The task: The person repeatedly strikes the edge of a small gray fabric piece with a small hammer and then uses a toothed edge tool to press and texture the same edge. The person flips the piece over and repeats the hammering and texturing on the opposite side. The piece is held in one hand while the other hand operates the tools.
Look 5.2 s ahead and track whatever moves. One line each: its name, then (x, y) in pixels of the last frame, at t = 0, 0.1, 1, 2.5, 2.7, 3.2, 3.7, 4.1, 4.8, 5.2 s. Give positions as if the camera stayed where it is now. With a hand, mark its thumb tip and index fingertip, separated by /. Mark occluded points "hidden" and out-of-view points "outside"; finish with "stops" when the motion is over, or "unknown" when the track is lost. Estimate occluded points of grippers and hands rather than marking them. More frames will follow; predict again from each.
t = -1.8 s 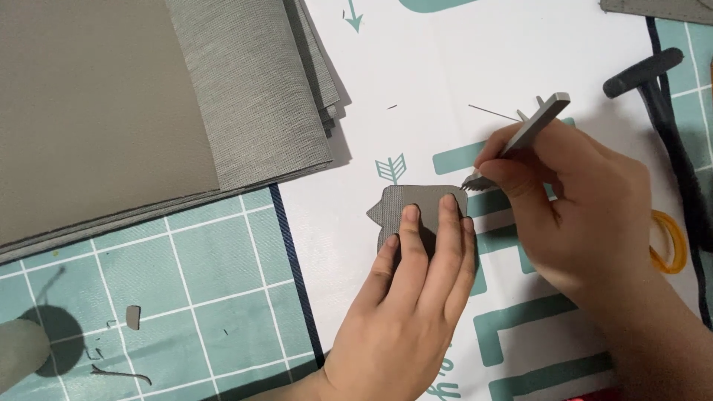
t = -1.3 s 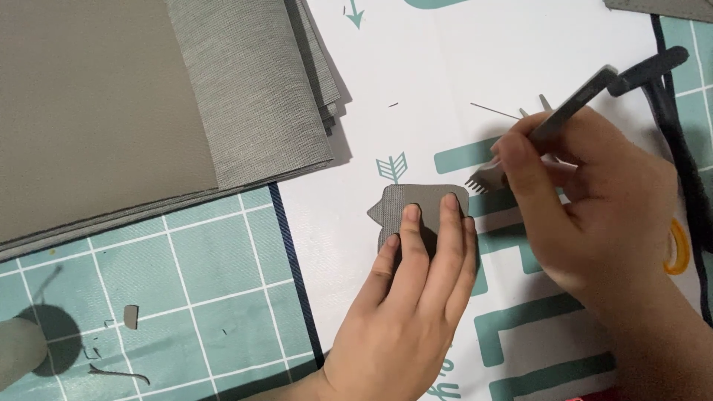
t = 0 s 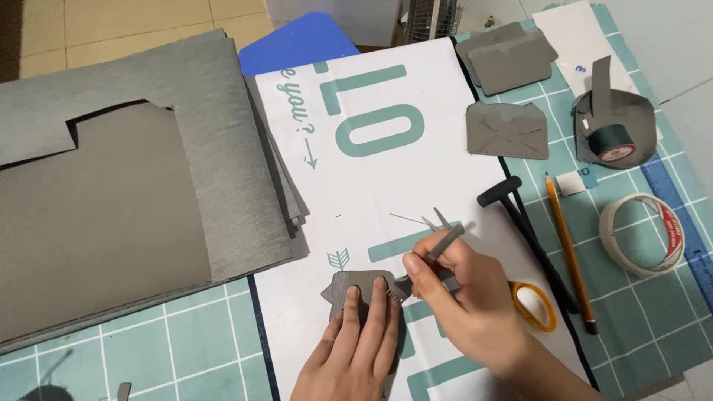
metal pronged stitching chisel: (427, 262) (428, 259) (450, 242) (427, 272) (428, 274) (429, 277) (467, 248) (453, 240) (443, 250) (445, 256)
left hand: (388, 338)/(394, 298) (391, 338)/(394, 296) (393, 351)/(395, 299) (384, 356)/(385, 304) (384, 357)/(386, 305) (384, 357)/(386, 304) (382, 355)/(384, 305) stops
right hand: (411, 261)/(415, 267) (411, 259)/(416, 265) (435, 239)/(431, 246) (407, 264)/(413, 266) (409, 264)/(415, 267) (409, 270)/(418, 269) (449, 240)/(445, 245) (439, 234)/(440, 241) (426, 242)/(428, 251) (422, 251)/(431, 257)

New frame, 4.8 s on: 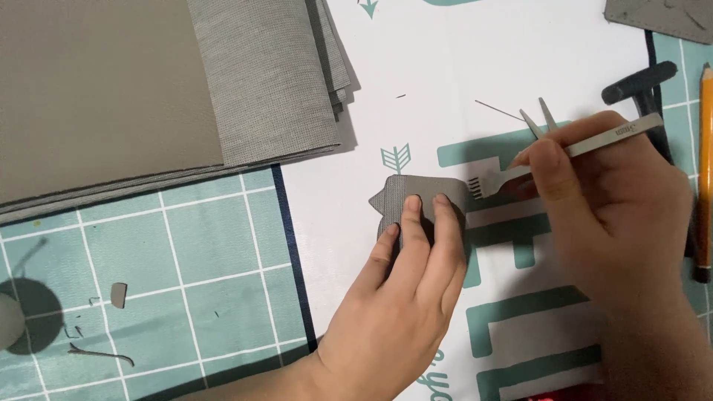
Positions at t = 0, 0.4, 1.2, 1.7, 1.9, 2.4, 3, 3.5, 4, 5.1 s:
metal pronged stitching chisel: (564, 154) (556, 165) (552, 172) (547, 177) (545, 177) (561, 157) (553, 159) (551, 160) (545, 152) (559, 152)
right hand: (542, 140)/(533, 155) (520, 157)/(531, 166) (511, 162)/(526, 168) (511, 166)/(523, 176) (507, 169)/(516, 178) (531, 151)/(529, 164) (518, 154)/(525, 164) (514, 154)/(524, 165) (511, 149)/(511, 170) (521, 152)/(520, 168)

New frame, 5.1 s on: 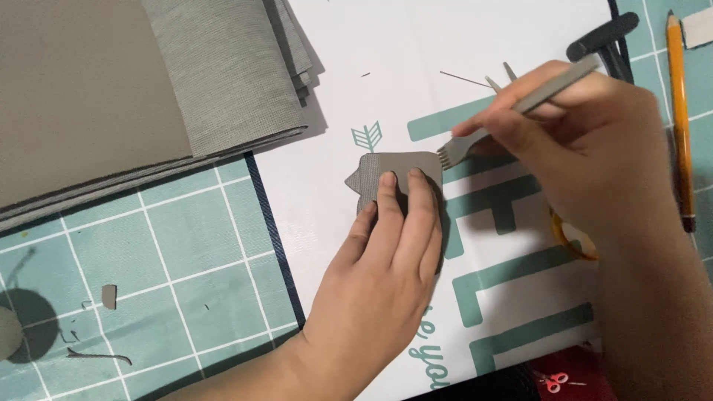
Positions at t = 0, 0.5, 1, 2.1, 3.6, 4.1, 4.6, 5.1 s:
metal pronged stitching chisel: (517, 110) (529, 111) (505, 119) (492, 132) (496, 130) (494, 128) (491, 130) (511, 117)
right hand: (481, 115)/(482, 131) (491, 106)/(492, 119) (465, 118)/(475, 118) (457, 122)/(468, 127) (464, 118)/(472, 128) (461, 117)/(471, 126) (461, 118)/(469, 126) (474, 108)/(481, 120)

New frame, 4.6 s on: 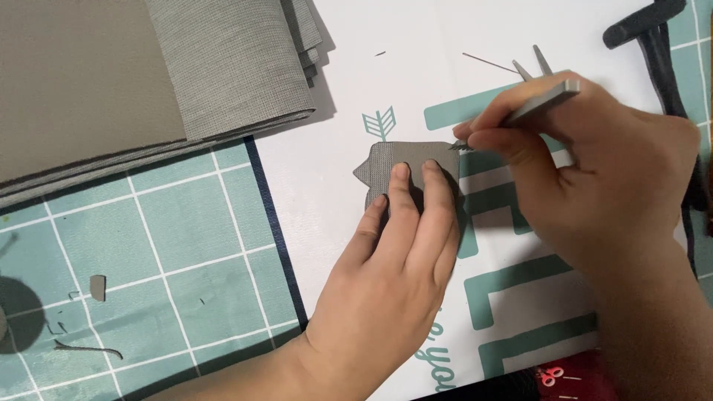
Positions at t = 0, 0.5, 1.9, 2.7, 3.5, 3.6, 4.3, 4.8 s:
metal pronged stitching chisel: (514, 117) (538, 104) (519, 112) (523, 102) (502, 56) (502, 58) (495, 58) (493, 58)
left hand: (435, 252)/(444, 187) (435, 253)/(444, 187) (435, 253)/(444, 188) (437, 253)/(445, 187) (443, 231)/(438, 194) (444, 227)/(436, 199) (448, 221)/(436, 195) (448, 223)/(437, 193)
right hand: (481, 102)/(489, 112) (496, 92)/(504, 106) (489, 100)/(492, 113) (491, 92)/(501, 108) (481, 54)/(483, 82) (480, 62)/(481, 63) (474, 63)/(473, 65) (471, 67)/(475, 62)

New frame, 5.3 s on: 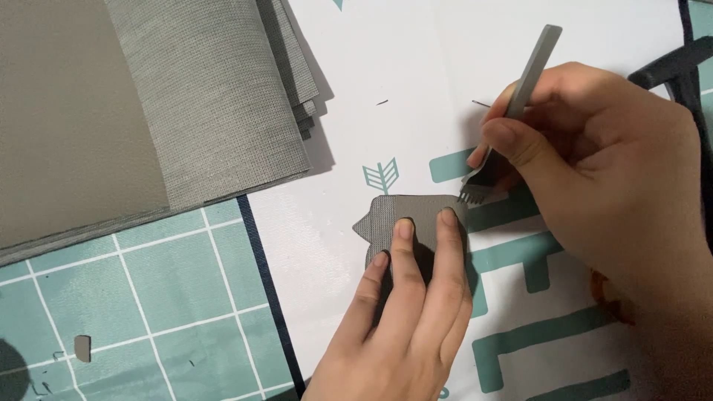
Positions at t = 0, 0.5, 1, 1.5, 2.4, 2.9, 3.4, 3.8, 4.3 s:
metal pronged stitching chisel: (513, 115) (518, 120) (537, 202) (540, 221) (529, 229) (520, 240) (517, 238) (516, 236) (534, 254)
small black hammer: (691, 106) (691, 106) (691, 106) (691, 106) (679, 246) outside (616, 227) (660, 291) outside
left hand: (458, 301)/(447, 255) (454, 299)/(448, 256) (453, 310)/(462, 251) (580, 263)/(571, 219) (535, 254)/(535, 230) (528, 254)/(533, 231) (534, 263)/(538, 238) (524, 265)/(527, 237) (533, 263)/(540, 239)
right hand: (488, 122)/(494, 117) (488, 131)/(496, 126) (500, 204)/(512, 205) (520, 208)/(538, 235) outside outside outside outside outside

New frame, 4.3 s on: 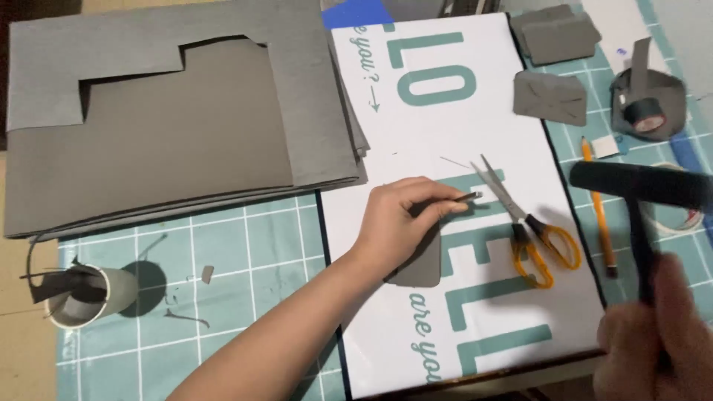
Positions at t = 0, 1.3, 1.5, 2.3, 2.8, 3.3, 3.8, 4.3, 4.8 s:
metal pronged stitching chisel: (460, 199) (452, 191) (451, 194) (450, 192) (454, 191) (457, 188) (459, 191) (461, 175) (498, 145)
small black hammer: (644, 256) (531, 228) (531, 231) (526, 232) (579, 179) (569, 188) stops
left hand: (459, 203)/(462, 193) (456, 202)/(459, 193) (455, 202)/(459, 195) (458, 200)/(460, 192) (454, 196)/(456, 189) (457, 200)/(457, 191) (424, 215)/(425, 192) (434, 267)/(441, 224) (428, 259)/(440, 218)
right hand: (585, 303)/(591, 233) (626, 281)/(611, 257) (582, 310)/(578, 250) (543, 272)/(540, 237) (593, 208)/(608, 163) (507, 209)/(527, 178) (456, 189)/(464, 187) (444, 188)/(451, 187) (473, 153)/(483, 162)

